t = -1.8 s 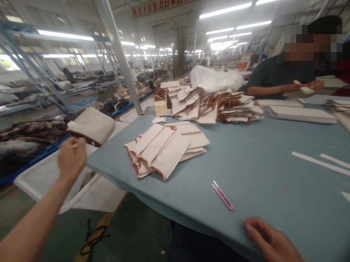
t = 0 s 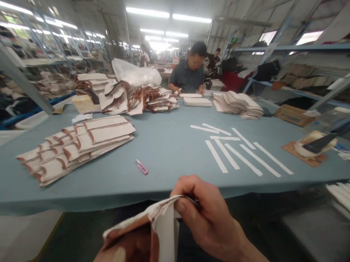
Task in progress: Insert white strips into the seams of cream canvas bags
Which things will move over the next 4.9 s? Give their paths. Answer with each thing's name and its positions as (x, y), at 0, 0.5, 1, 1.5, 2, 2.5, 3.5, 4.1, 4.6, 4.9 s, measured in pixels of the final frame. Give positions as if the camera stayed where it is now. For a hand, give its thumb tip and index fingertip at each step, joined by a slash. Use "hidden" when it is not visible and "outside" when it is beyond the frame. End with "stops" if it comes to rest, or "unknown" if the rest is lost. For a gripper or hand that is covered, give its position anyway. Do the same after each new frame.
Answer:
cream canvas bag with brown trim: (148, 233) (160, 216) (155, 216) (158, 218) (157, 207) (158, 212) (161, 212) (166, 216) (167, 216) (158, 206)
right hand: (173, 195)/(174, 205) (168, 208)/(169, 214) (157, 226)/(166, 222) (157, 218)/(168, 223) (167, 214)/(174, 223) (165, 212)/(173, 218) (166, 211)/(169, 213) (167, 210)/(167, 212) (163, 202)/(166, 200) (163, 208)/(169, 206)

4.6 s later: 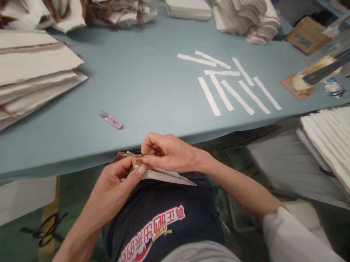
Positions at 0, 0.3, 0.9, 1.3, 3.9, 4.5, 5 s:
cream canvas bag with brown trim: (152, 170) (139, 162) (135, 172) (132, 175) (155, 169) (142, 188) (139, 184)
white strip: (209, 96) (209, 96) (209, 96) (209, 96) (182, 122) (152, 172) (144, 176)
left hand: (147, 166)/(146, 176) (143, 166)/(143, 173) (137, 163)/(142, 171) unknown
right hand: (140, 161)/(146, 157) (142, 167)/(150, 163) (139, 178)/(150, 177) (140, 193)/(154, 184) (171, 106)/(171, 123) (124, 157)/(136, 158) (124, 156)/(136, 159)

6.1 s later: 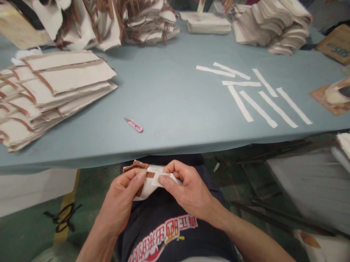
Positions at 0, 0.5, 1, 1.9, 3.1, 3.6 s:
cream canvas bag with brown trim: (147, 182) (142, 175) (141, 176) (139, 168) (145, 182) (149, 191)
white strip: (167, 179) (162, 170) (159, 171) (160, 169) (164, 209) (164, 224)
left hand: (149, 172)/(148, 183) (146, 165)/(147, 183) (142, 165)/(139, 184) (148, 173)/(149, 175) (141, 168)/(150, 175) (140, 173)/(145, 175)
right hand: (156, 176)/(164, 181) (152, 168)/(161, 173) (147, 168)/(154, 171) (146, 170)/(156, 174) (148, 151)/(151, 152) (136, 183)/(165, 169)

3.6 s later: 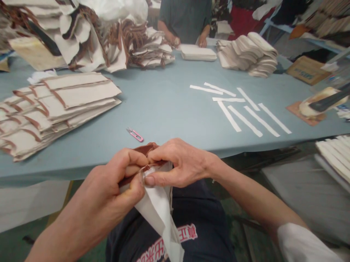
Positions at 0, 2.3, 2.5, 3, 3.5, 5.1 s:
cream canvas bag with brown trim: (152, 189) (147, 205) (158, 196) (174, 202) (160, 201) (162, 206)
left hand: (145, 173)/(149, 175) (114, 182)/(98, 209) (111, 167)/(114, 181) (149, 168)/(155, 177) (150, 166)/(145, 183) (146, 175)/(150, 179)
right hand: (142, 182)/(165, 170) (157, 183)/(173, 171) (156, 187)/(171, 178) (157, 187)/(171, 176) (158, 175)/(159, 172) (158, 177)/(162, 176)

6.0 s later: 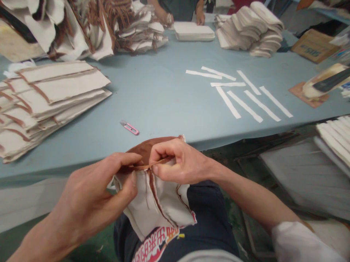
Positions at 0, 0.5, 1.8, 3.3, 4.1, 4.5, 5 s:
cream canvas bag with brown trim: (156, 191) (152, 190) (176, 190) (166, 188) (158, 189) (159, 187) (152, 168)
left hand: (129, 172)/(140, 163) (143, 173)/(132, 186) (158, 178)/(153, 172) (146, 166)/(145, 173) (144, 167)/(138, 177) (141, 162)/(137, 177) (137, 162)/(153, 164)
right hand: (154, 172)/(157, 173) (150, 168)/(153, 173) (153, 178)/(166, 173) (153, 167)/(162, 168) (151, 167)/(154, 167) (150, 167)/(160, 168) (162, 164)/(168, 164)

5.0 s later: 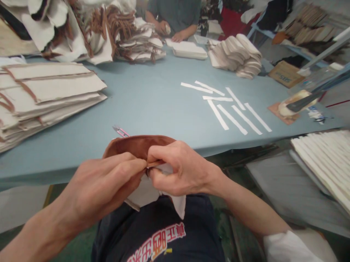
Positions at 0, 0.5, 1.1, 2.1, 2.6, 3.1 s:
cream canvas bag with brown trim: (143, 176) (145, 184) (144, 194) (160, 193) (149, 190) (156, 208)
left hand: (128, 169)/(145, 172) (125, 171)/(145, 175) (152, 184)/(121, 194) (160, 181)/(133, 195) unknown
right hand: (154, 172)/(160, 172) (143, 184)/(156, 178) (154, 192)/(157, 192) (153, 184)/(162, 182) (163, 177)/(172, 172) (155, 204)/(165, 180)

